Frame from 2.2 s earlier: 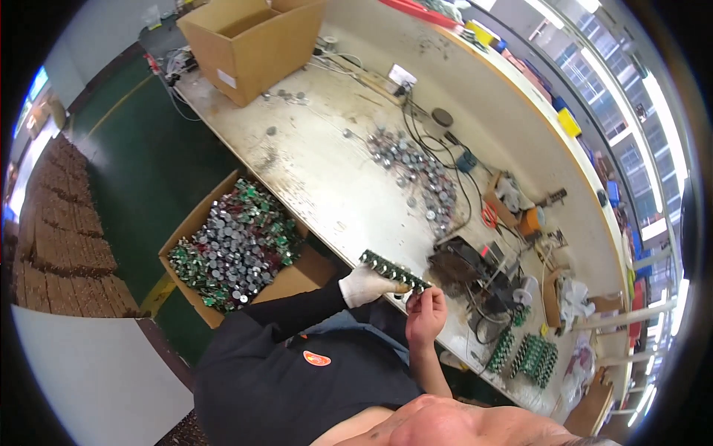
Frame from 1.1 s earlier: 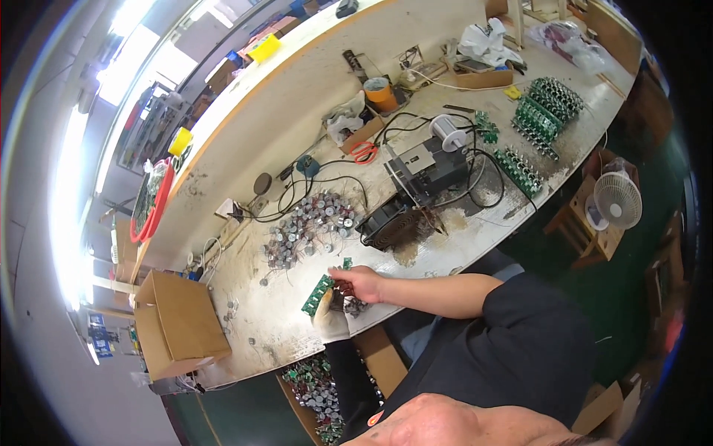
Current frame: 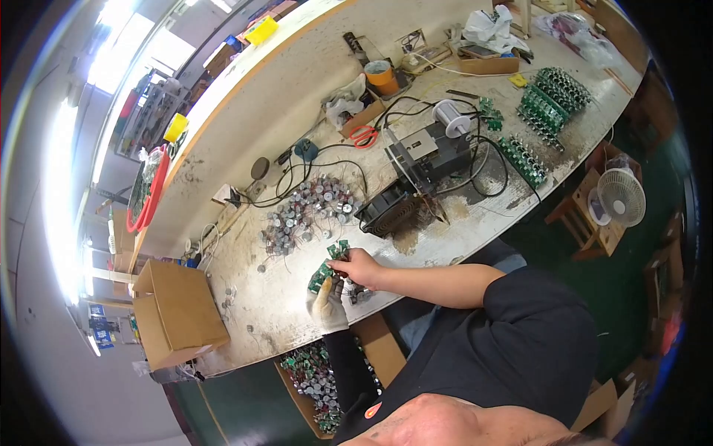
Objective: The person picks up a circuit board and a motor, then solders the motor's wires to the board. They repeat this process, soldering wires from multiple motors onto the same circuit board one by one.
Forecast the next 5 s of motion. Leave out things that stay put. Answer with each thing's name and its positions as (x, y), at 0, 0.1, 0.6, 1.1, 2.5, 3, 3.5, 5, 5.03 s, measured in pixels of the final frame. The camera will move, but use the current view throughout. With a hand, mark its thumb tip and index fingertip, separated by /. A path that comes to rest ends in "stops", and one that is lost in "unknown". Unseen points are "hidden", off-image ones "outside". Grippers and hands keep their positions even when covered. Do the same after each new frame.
green circuit board strip with attached motors: (331, 271) (330, 271) (327, 271) (342, 264) (319, 395) hidden hidden hidden hidden
left hand: (324, 282)/(322, 271) (325, 281)/(322, 272) (326, 277)/(323, 270) (339, 278)/(325, 268) (319, 402)/(316, 399) (373, 398)/(378, 398) (355, 259)/(343, 257) (336, 275)/(336, 271) (339, 275)/(336, 270)
right hand: (329, 264)/(330, 268) (328, 267)/(329, 270) (323, 267)/(325, 271) (334, 267)/(334, 262) (369, 317)/(356, 304) (425, 376)/(409, 378) (486, 332)/(490, 335) (546, 153)/(537, 153) (547, 156)/(537, 157)

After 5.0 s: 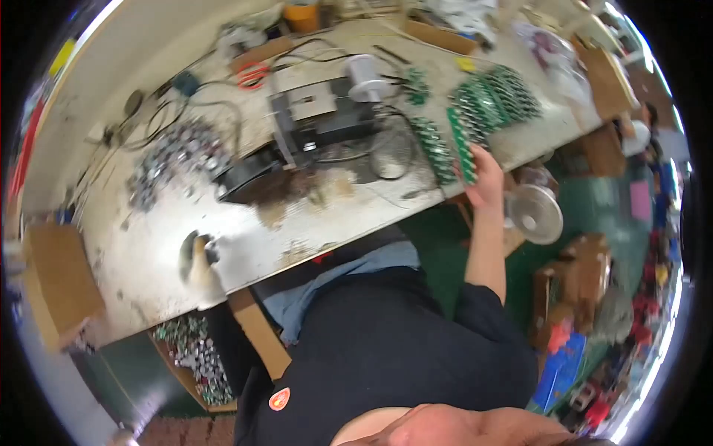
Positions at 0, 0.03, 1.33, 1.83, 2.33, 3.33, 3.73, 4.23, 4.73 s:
long green circuit board with white connectors: (461, 145) (457, 150) (351, 233) stops
small round silver motor with wires: (212, 251) (214, 248) (284, 224) (287, 220) stops
left hand: (197, 240)/(198, 233) (200, 240)/(199, 232) (323, 222)/(323, 221) (327, 217)/(332, 219) (324, 215)/(331, 216) stops
right hand: (473, 148)/(462, 144) (473, 152)/(460, 149) (350, 227)/(348, 212) stops

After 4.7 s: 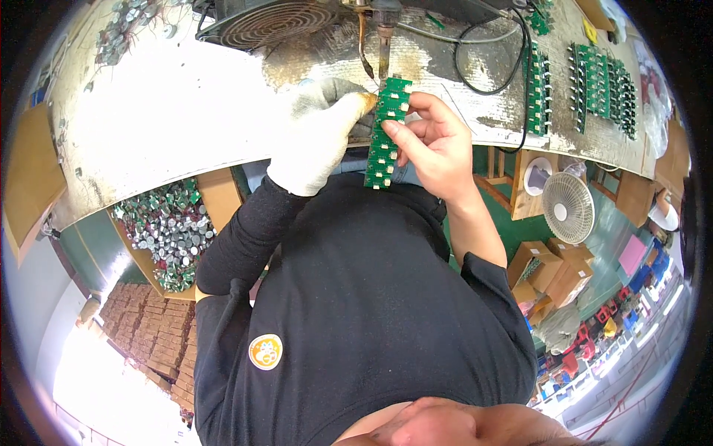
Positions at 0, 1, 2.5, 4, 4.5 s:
long green circuit board with white connectors: (388, 133) (387, 138) (405, 111) (385, 119) (386, 123)
small round silver motor with wires: (306, 84) (309, 84) (324, 69) (311, 63) (312, 65)
left hand: (361, 103)/(366, 98) (360, 100)/(366, 97) (197, 68)/(180, 63) (303, 106)/(309, 98) (360, 102)/(361, 108)
right hand: (391, 127)/(393, 105) (389, 139)/(393, 114) (402, 115)/(409, 81) (384, 144)/(398, 89) (384, 147)/(397, 92)

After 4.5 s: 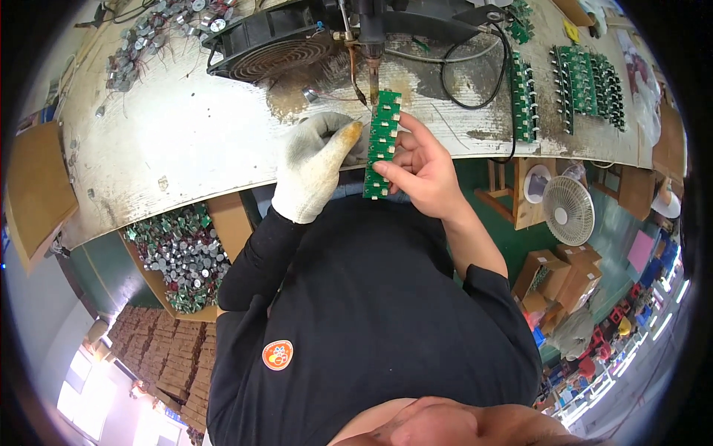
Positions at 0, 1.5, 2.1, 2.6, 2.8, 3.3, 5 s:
long green circuit board with white connectors: (382, 145) (380, 146) (383, 143) (383, 141) (388, 138) (386, 130) (391, 133)
left hand: (356, 127)/(358, 133) (355, 123)/(360, 124) (357, 119)/(366, 119) (358, 120)/(362, 121) (326, 133)/(312, 115) (211, 44)/(200, 50) (189, 144)/(187, 132)
right hand: (382, 168)/(390, 115) (380, 170)/(387, 116) (382, 169)/(391, 112) (381, 165)/(393, 113) (387, 158)/(400, 110) (386, 146)/(397, 101) (389, 152)/(401, 106)

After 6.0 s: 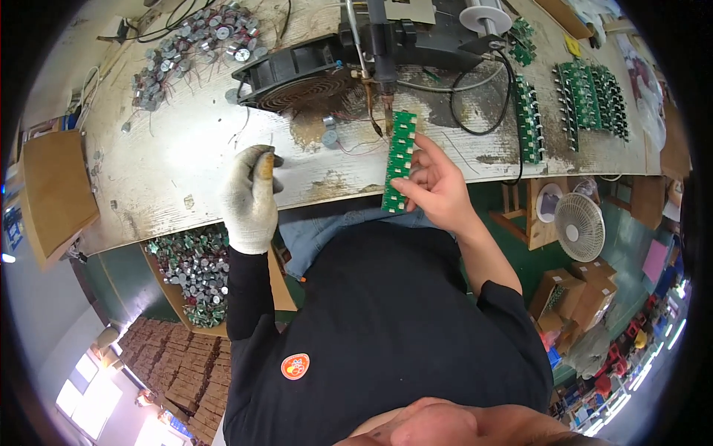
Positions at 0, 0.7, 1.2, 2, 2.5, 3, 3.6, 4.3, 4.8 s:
left hand: (270, 160)/(270, 150) (367, 166)/(364, 163) (377, 155)/(376, 161) (374, 154)/(377, 158) (377, 153)/(378, 157) (374, 152)/(376, 157) (373, 154)/(375, 159) (371, 148)/(376, 152) (371, 154)/(372, 150)

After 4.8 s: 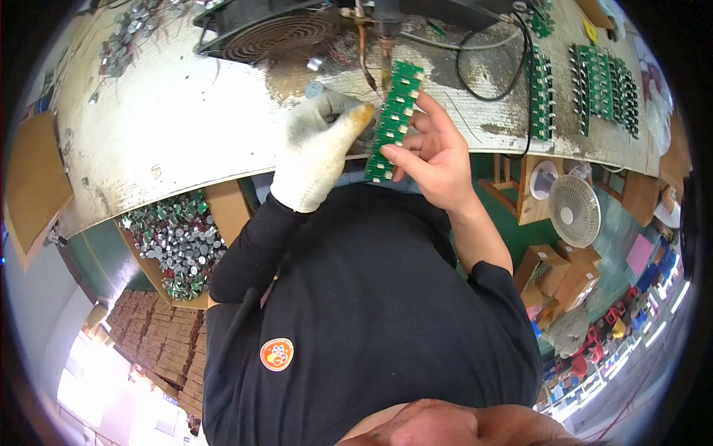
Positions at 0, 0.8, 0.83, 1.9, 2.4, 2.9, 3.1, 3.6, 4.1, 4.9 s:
long green circuit board with white connectors: (393, 122) (398, 114) (398, 114) (395, 107) (397, 104) stops
small round silver motor with wires: (314, 90) (318, 83) (317, 84) (316, 83) (316, 83) (322, 79) stops
left hand: (366, 113)/(366, 109) (219, 65)/(219, 65) (216, 70)/(218, 72) (335, 126)/(337, 119) (364, 119)/(365, 122) (364, 113)/(365, 116) (365, 116)/(365, 116) (368, 115)/(365, 115) (367, 110)/(365, 107) (328, 141)/(309, 106)
right hand: (390, 151)/(408, 91) (395, 136)/(414, 86) (395, 136)/(414, 86) (391, 155)/(418, 81) (394, 155)/(416, 81) (395, 150)/(423, 75) (395, 151)/(423, 76) (393, 154)/(420, 80) (395, 154)/(422, 79) (392, 147)/(417, 82)

